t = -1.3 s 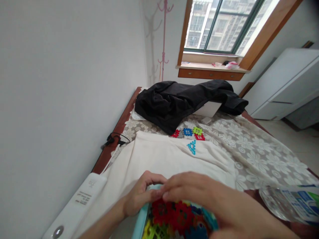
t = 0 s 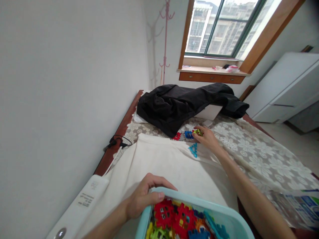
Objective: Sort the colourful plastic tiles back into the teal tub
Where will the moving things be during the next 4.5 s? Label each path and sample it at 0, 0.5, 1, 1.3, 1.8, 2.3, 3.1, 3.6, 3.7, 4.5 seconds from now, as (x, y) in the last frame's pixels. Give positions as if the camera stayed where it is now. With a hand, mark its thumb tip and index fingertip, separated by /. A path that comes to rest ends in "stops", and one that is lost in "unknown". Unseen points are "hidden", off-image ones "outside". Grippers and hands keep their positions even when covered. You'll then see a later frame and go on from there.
handful of green, blue, grey and red tiles: (198, 132) (190, 132) (188, 134) (188, 134) (189, 134) (184, 136) stops
right hand: (193, 133)/(193, 130) (188, 133)/(187, 132) (187, 134)/(185, 131) (189, 135)/(187, 133) (188, 136)/(188, 134) (185, 137)/(181, 134) (185, 136)/(183, 134) (181, 134)/(183, 132) (180, 136)/(182, 135) (184, 137)/(181, 135)

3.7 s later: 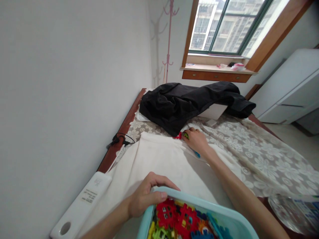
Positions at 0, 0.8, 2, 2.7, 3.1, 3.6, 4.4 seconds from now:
teal plastic tub: (195, 218) (195, 217) (195, 226) (187, 230) (189, 227) (193, 219) (204, 213)
handful of green, blue, grey and red tiles: (185, 135) (187, 135) (196, 147) (194, 238) (194, 238) (194, 238) hidden
pile of colourful tiles: (184, 224) (184, 224) (184, 224) (184, 224) (184, 224) (184, 224) (199, 211)
left hand: (168, 198)/(178, 194) (168, 198)/(178, 194) (169, 198)/(178, 192) (160, 181)/(163, 176) (160, 174)/(162, 174) (161, 175)/(164, 177) (161, 189)/(171, 166)
right hand: (184, 136)/(186, 134) (188, 137)/(184, 134) (194, 152)/(194, 149) outside/(181, 227) (212, 192)/(199, 180) (224, 197)/(202, 189) (232, 181)/(213, 174)

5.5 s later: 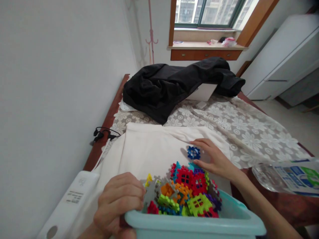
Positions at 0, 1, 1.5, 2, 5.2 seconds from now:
teal plastic tub: (194, 218) (186, 189) (179, 201) (182, 201) (164, 184)
pile of colourful tiles: (184, 191) (175, 154) (171, 142) stops
left hand: outside/(144, 214) (138, 151)/(142, 163) (137, 149)/(141, 141) (130, 232)/(140, 165) (128, 151)/(124, 142)

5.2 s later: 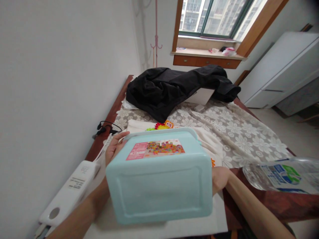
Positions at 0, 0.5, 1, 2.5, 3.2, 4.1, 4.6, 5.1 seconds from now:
teal plastic tub: (160, 174) (163, 199) (169, 192) (182, 188) (185, 200) (184, 195) (182, 192) (182, 193)
yellow and orange tiles: hidden hidden (190, 149) (196, 145) (201, 141) (158, 208) stops
dark blue and purple tiles: hidden hidden (186, 140) (186, 140) (186, 140) (188, 143) (186, 139) (190, 199)
left hand: (131, 142)/(127, 134) (90, 189)/(131, 175) (121, 214)/(130, 204) (140, 197)/(156, 189) (149, 168)/(156, 164) (148, 166)/(154, 161) (150, 165)/(158, 163) (149, 165)/(160, 163)
right hand: (208, 208)/(203, 197) (197, 190)/(176, 178) (201, 169)/(181, 166) (193, 148)/(194, 138) (200, 143)/(197, 139) (195, 145)/(190, 140) (187, 141)/(188, 138) (185, 142)/(183, 138)

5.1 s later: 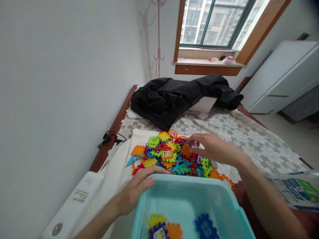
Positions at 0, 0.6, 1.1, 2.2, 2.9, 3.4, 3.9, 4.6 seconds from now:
handful of red and turquoise tiles: (183, 142) (186, 143) (193, 153) (168, 231) stops
handful of orange and green tiles: (167, 155) (167, 155) (167, 155) (168, 150) (182, 216) stops
handful of blue and orange tiles: hidden hidden hidden hidden (166, 159) (174, 160) (171, 160) (173, 159)
right hand: (191, 152)/(189, 147) (190, 147)/(187, 145) (199, 159)/(199, 153) (174, 153)/(169, 150) (189, 173)/(180, 163) (180, 163)/(171, 157) (178, 165)/(166, 160) (174, 166)/(170, 160)

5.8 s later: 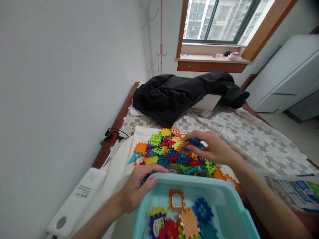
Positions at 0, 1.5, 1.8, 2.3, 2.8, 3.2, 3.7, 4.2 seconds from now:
handful of blue and orange tiles: (194, 144) (162, 197) stops
handful of red, orange and blue tiles: (183, 159) (182, 160) (180, 160) (202, 179) (198, 217) stops
yellow square tile: (178, 142) (178, 142) (178, 142) (178, 142) (177, 145) (178, 145) (181, 149) (181, 144)
right hand: (188, 149)/(182, 144) (187, 158)/(179, 160) (185, 160)/(171, 157) (208, 179)/(191, 162) (181, 152)/(174, 144) (182, 149)/(180, 147) (186, 153)/(181, 149) (183, 146)/(185, 147)

